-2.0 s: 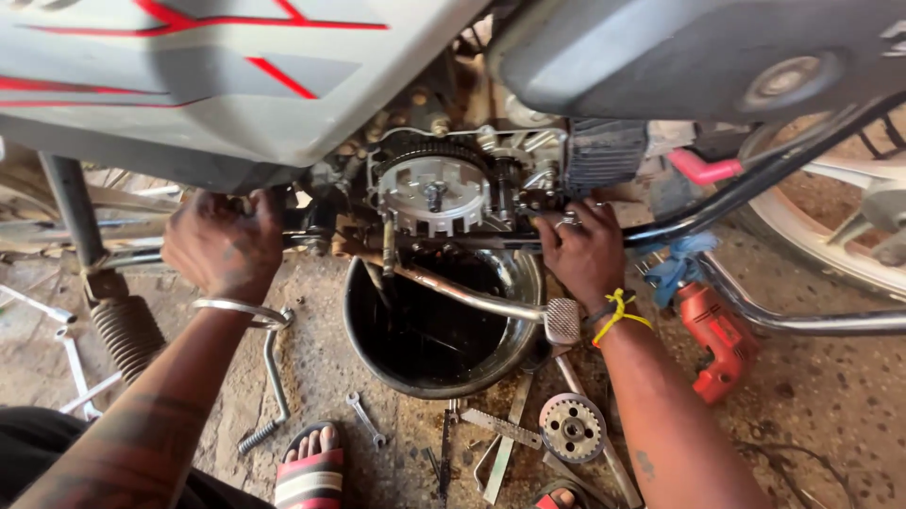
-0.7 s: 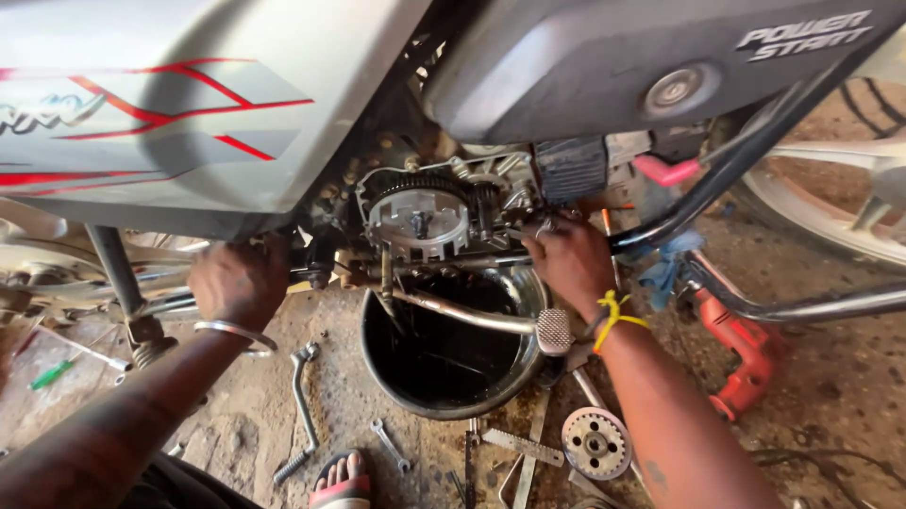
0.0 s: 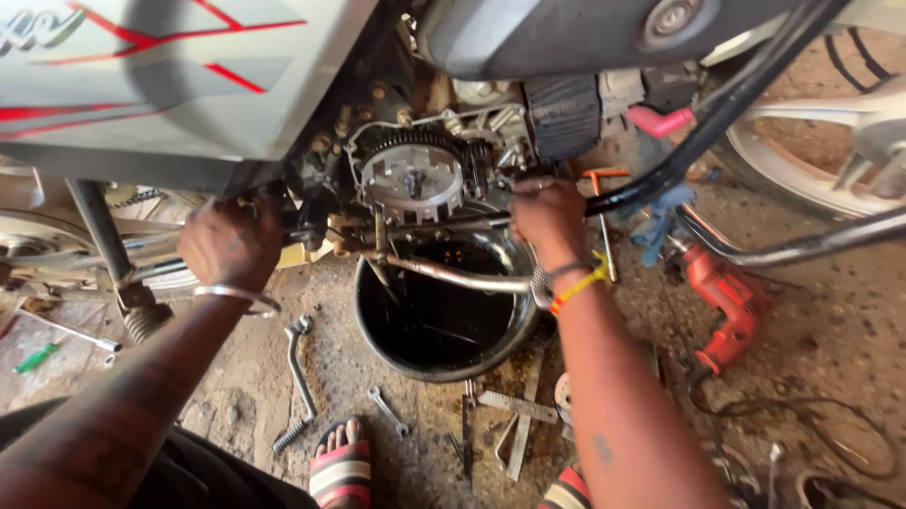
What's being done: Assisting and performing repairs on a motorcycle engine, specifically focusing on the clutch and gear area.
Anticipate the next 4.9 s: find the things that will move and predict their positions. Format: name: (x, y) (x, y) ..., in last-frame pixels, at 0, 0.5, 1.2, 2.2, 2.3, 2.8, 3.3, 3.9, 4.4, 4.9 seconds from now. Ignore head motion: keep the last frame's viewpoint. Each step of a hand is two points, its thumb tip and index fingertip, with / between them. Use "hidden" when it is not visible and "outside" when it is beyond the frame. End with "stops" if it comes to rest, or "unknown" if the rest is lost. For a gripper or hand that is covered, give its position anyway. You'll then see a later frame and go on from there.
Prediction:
thin metal scraper blade: (498, 205) (497, 215) (505, 227) (511, 228) (502, 226) (486, 213) (500, 219) (502, 221) (510, 223) (516, 207)
right hand: (515, 207)/(509, 197) (516, 197)/(512, 199) (519, 206)/(516, 202) (518, 205)/(514, 204) (517, 202)/(516, 206) (502, 202)/(507, 210) (516, 201)/(514, 199) (512, 195)/(515, 195) (522, 225)/(529, 231) (530, 194)/(526, 193)

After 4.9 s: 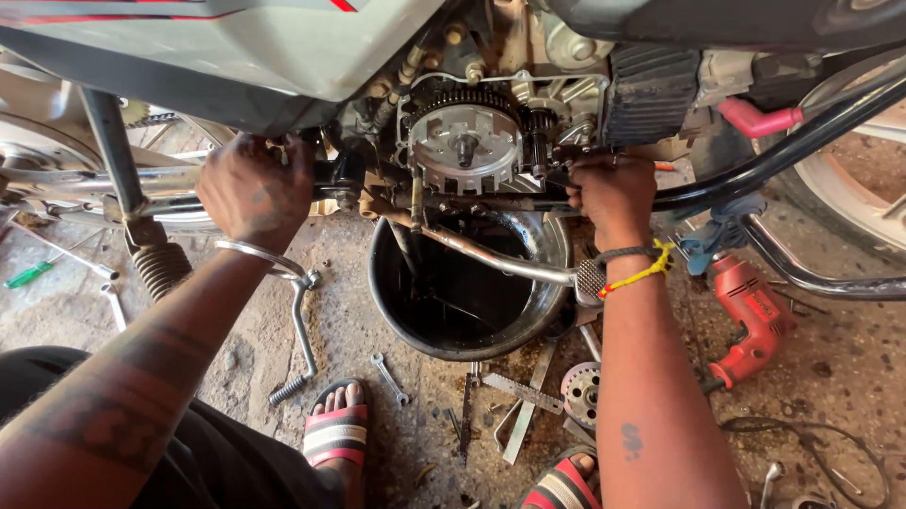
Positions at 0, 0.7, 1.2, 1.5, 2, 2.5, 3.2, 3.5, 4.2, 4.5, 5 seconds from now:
thin metal scraper blade: (558, 184) (579, 172) (566, 174) (564, 175) (570, 173) (555, 179) (546, 179) (537, 183) (563, 180) (565, 183) (535, 188)
left hand: (297, 137)/(283, 150) (296, 139)/(282, 147) (297, 137)/(280, 151) (293, 131)/(283, 153) (296, 138)/(275, 154) (296, 136)/(274, 145) (297, 142)/(278, 163) (294, 142)/(273, 163) (267, 142)/(256, 164) (264, 143)/(250, 147) (283, 145)/(263, 162)
right hand: (575, 170)/(572, 169) (607, 184)/(600, 171) (582, 181)/(575, 175) (581, 186)/(576, 178) (586, 184)/(585, 176) (561, 183)/(562, 181) (552, 190)/(556, 188) (546, 189)/(550, 190) (573, 184)/(577, 184) (579, 192)/(584, 193) (539, 200)/(536, 192)

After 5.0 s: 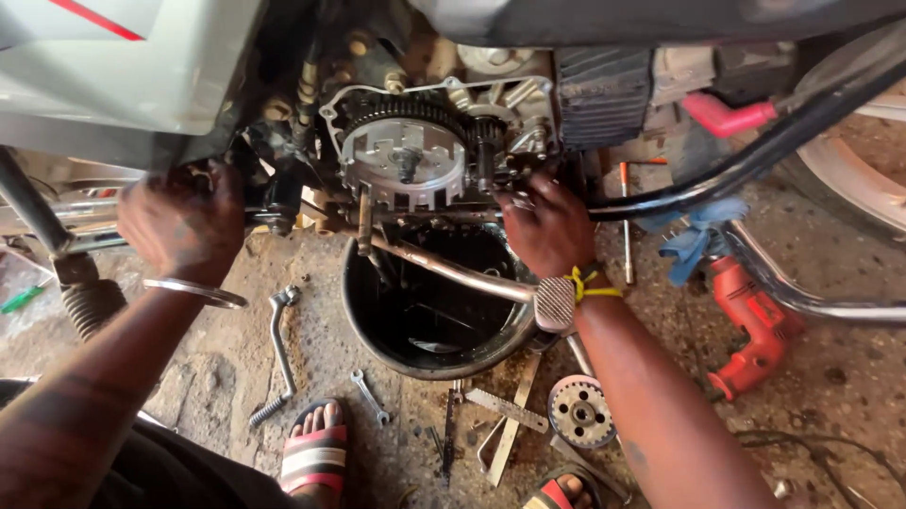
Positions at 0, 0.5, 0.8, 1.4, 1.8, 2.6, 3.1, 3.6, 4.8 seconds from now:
thin metal scraper blade: (501, 192) (499, 202) (514, 189) (509, 192) (520, 184) (508, 199) (484, 199) (494, 195) (491, 191)
left hand: (225, 165)/(209, 183) (221, 167)/(211, 184) (221, 170)/(208, 183) (216, 163)/(208, 170) (215, 164)/(213, 186) (219, 164)/(212, 189) (213, 159)/(202, 158) (227, 167)/(213, 174) (235, 165)/(226, 163)
right hand: (507, 204)/(502, 196) (506, 206)/(498, 202) (522, 190)/(531, 200) (524, 196)/(529, 203) (534, 192)/(543, 203) (530, 209)/(516, 203) (504, 211)/(494, 203) (513, 212)/(499, 195) (505, 204)/(503, 192)

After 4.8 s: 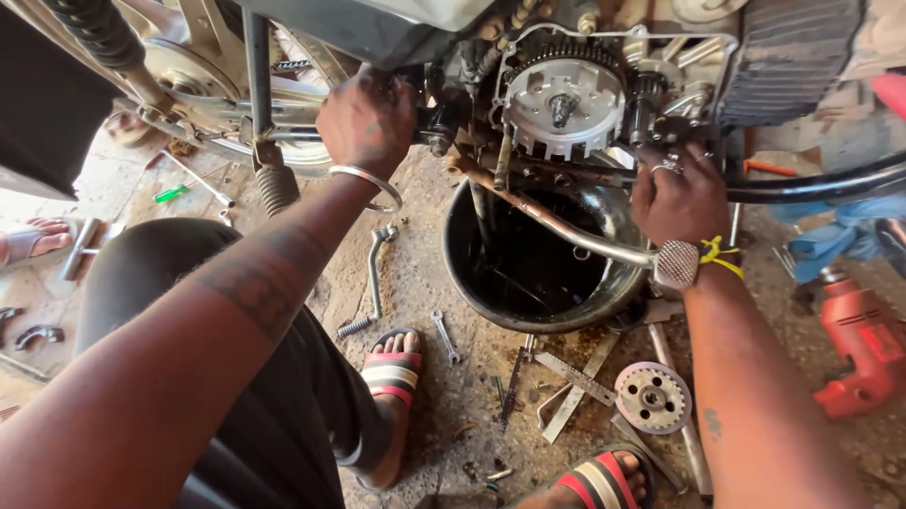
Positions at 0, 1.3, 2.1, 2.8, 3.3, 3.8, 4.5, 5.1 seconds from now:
thin metal scraper blade: (630, 150) (641, 148) (637, 145) (648, 148) (649, 142) (643, 147) (642, 155) (628, 152)
left hand: (401, 83)/(391, 81) (386, 76)/(371, 84) (375, 78)/(348, 99) (389, 75)/(378, 90) (393, 73)/(379, 98) (381, 73)/(373, 100) (382, 78)/(363, 122) (377, 84)/(360, 128)
right hand: (642, 165)/(643, 152) (650, 159)/(654, 155) (638, 183)/(644, 176) (650, 179)/(655, 157) (651, 173)/(653, 151) (651, 175)/(653, 154) (650, 168)/(648, 152) (640, 180)/(634, 152)

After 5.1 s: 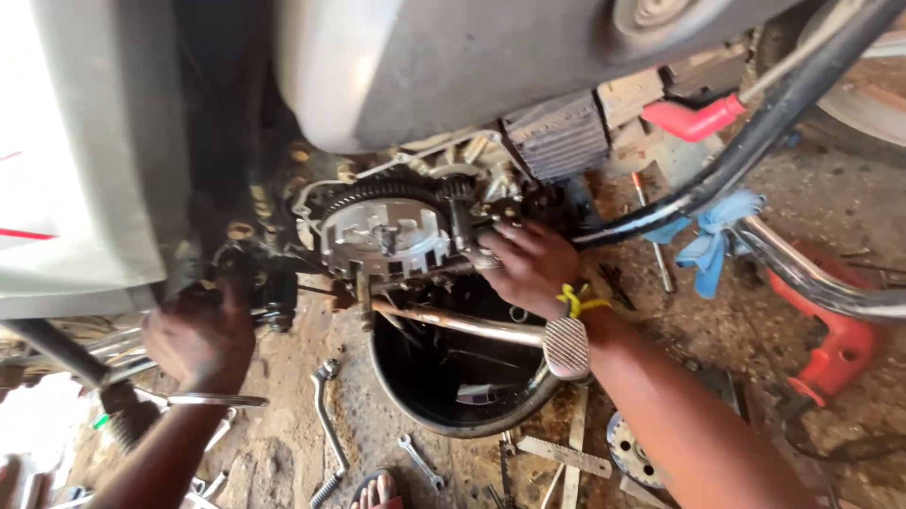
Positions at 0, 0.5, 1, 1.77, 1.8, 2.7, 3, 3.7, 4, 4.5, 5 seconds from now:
thin metal scraper blade: (470, 246) (489, 230) (492, 235) (497, 242) (503, 241) (490, 227) (485, 220) (492, 224) (494, 227) (598, 181) (455, 274)
left hand: (222, 277)/(222, 323) (209, 272)/(212, 318) (226, 272)/(216, 301) (245, 272)/(233, 318) (248, 272)/(240, 321) (237, 264)/(224, 301) (232, 268)/(230, 309) (223, 268)/(221, 288) (222, 264)/(225, 301) (220, 268)/(227, 305) (216, 270)/(209, 283)
right hand: (495, 264)/(473, 246) (518, 257)/(501, 238) (514, 269)/(487, 242) (521, 263)/(507, 249) (521, 266)/(506, 251) (509, 251)/(498, 234) (506, 224)/(515, 223) (512, 231)/(520, 228) (507, 235)/(519, 228) (618, 191)/(627, 177) (439, 295)/(455, 277)

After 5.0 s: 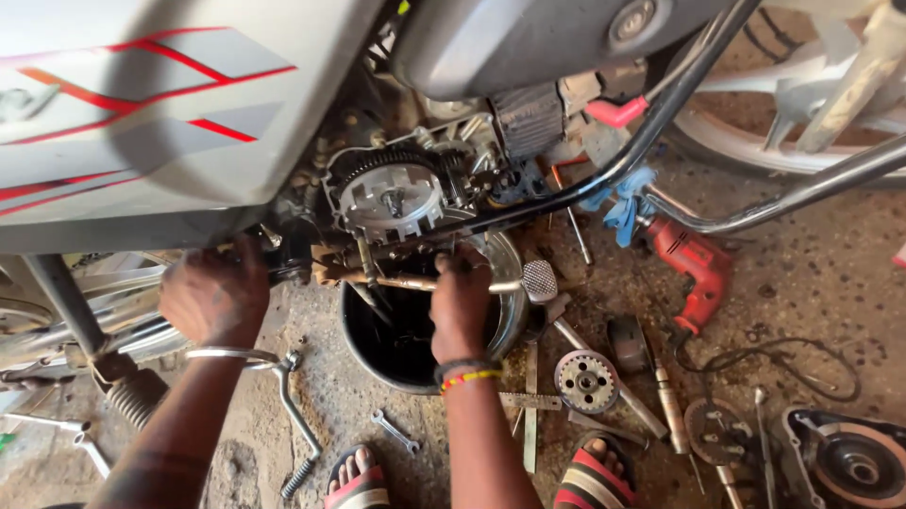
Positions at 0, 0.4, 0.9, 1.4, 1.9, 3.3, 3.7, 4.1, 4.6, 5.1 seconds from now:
thin metal scraper blade: (454, 245) (461, 218) (461, 224) (436, 231) hidden (463, 220) (439, 231) (436, 227) (487, 217) hidden
left hand: (244, 235)/(229, 250) (232, 238)/(222, 259) (234, 253)/(209, 247) (232, 250)/(229, 246) (239, 254)/(236, 238) (238, 250)/(223, 248) (244, 246)/(233, 243) (235, 253)/(230, 246) (235, 254)/(235, 242) (242, 253)/(241, 241)
right hand: (443, 261)/(452, 248) (460, 229)/(461, 222) (461, 230)/(447, 236) (433, 237)/(423, 248) (445, 237)/(436, 239) (464, 228)/(455, 227) (450, 237)/(441, 236) (434, 237)/(427, 245) (480, 233)/(466, 235) (458, 234)/(444, 246)

